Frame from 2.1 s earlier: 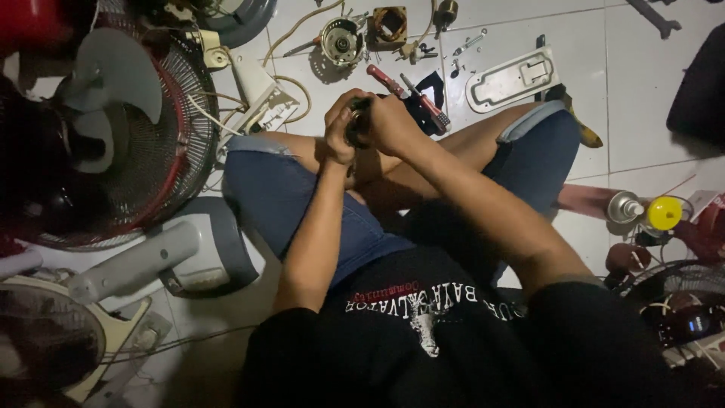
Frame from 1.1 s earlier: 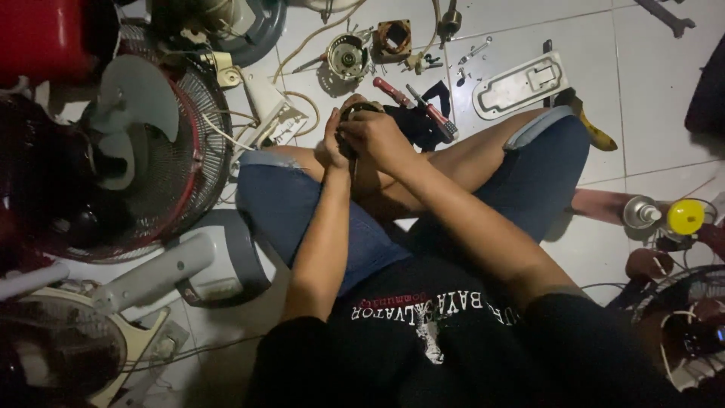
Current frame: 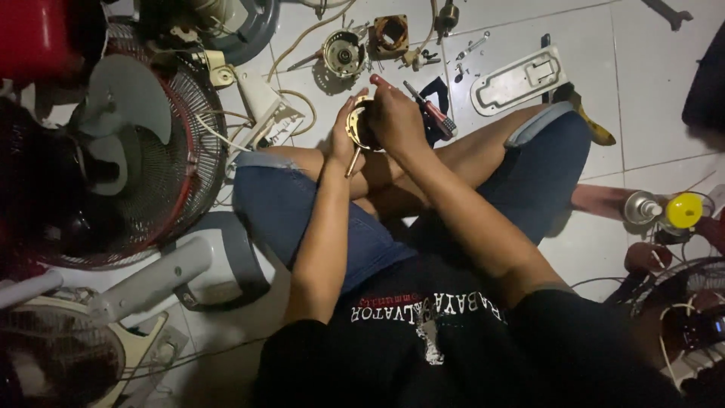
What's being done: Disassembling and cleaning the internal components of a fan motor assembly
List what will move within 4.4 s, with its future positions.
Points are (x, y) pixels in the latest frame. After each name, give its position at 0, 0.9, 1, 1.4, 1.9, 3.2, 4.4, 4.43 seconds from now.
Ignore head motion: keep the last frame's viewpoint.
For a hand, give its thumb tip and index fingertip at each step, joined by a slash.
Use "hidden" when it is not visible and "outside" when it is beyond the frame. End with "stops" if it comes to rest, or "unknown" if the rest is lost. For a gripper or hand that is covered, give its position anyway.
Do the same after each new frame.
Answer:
round metal motor end cover: (364, 122) (369, 132) (370, 131) (369, 126) (341, 117) (354, 127) stops
black wiping rag: (368, 122) (381, 121) (381, 119) (393, 107) (351, 126) (358, 119) stops
left hand: (350, 103)/(370, 92) (352, 107)/(358, 86) (358, 109)/(363, 81) (347, 108)/(360, 82) (318, 111)/(327, 86) (334, 111)/(335, 86) stops
right hand: (377, 105)/(375, 79) (379, 115)/(379, 108) (380, 113)/(383, 107) (397, 104)/(401, 92) (373, 156)/(365, 131) (364, 138)/(368, 136) (365, 132)/(362, 120) (367, 132)/(364, 121)

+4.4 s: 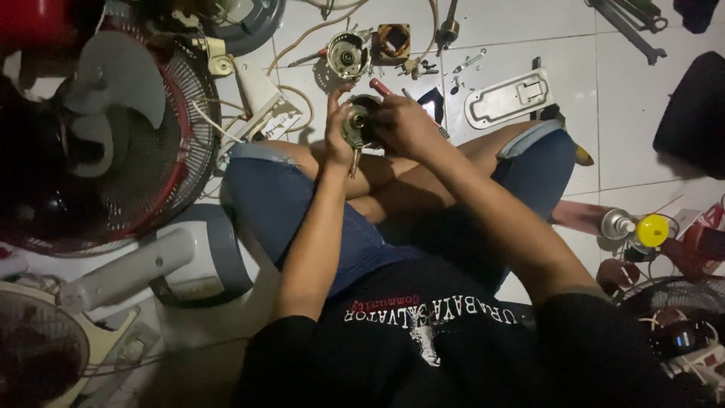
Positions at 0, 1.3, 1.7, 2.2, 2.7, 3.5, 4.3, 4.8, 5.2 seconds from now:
round metal motor end cover: (360, 121) (363, 124) (363, 123) (361, 128) (363, 119) (352, 119) (363, 106) (362, 115) (361, 113)
black wiping rag: (372, 120) (365, 122) (370, 139) (364, 135) (598, 113) hidden hidden hidden hidden
screwdriver with flag-pattern handle: (453, 118) (453, 118) (453, 118) (453, 118) (453, 118) (453, 118) (403, 122) (357, 138) (336, 149)
left hand: (345, 107)/(346, 85) (350, 110)/(352, 92) (345, 110)/(349, 95) (345, 115)/(348, 101) (334, 110)/(349, 90) (329, 111)/(349, 90) (340, 101)/(353, 83) (349, 111)/(364, 88) (338, 113)/(350, 94)
right hand: (377, 131)/(375, 120) (360, 123)/(368, 129) (377, 135)/(374, 140) (373, 135)/(375, 137) (609, 105)/(614, 107) (457, 117)/(457, 114) (444, 138)/(444, 120) (396, 152)/(397, 135) (368, 179)/(368, 140)

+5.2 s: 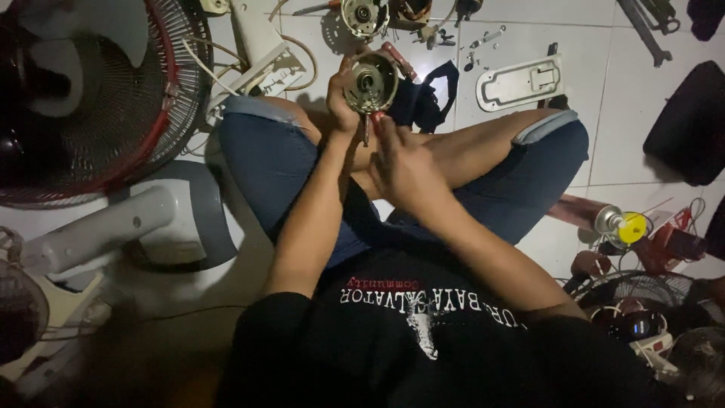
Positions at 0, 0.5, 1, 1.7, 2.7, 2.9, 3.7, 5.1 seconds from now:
round metal motor end cover: (369, 82) (371, 83) (368, 80) (369, 79) (398, 95) stops
screwdriver with flag-pattern handle: (377, 120) (375, 127) (371, 122) (364, 120) (392, 134) (393, 136) stops
red spray can: (587, 214) (587, 214) (590, 217) (629, 200) (426, 151) (418, 154) stops
left hand: (345, 79)/(360, 58) (344, 73)/(357, 64) (348, 80)/(349, 63) (348, 82)/(351, 61) (375, 80)/(390, 75) (375, 82)/(393, 76) (378, 82)/(402, 70) (379, 83)/(399, 74)
right hand: (377, 157)/(383, 114) (444, 152)/(457, 110) (597, 215)/(643, 211) (642, 187)/(658, 181) (408, 162)/(433, 125) (403, 164)/(427, 128) stops

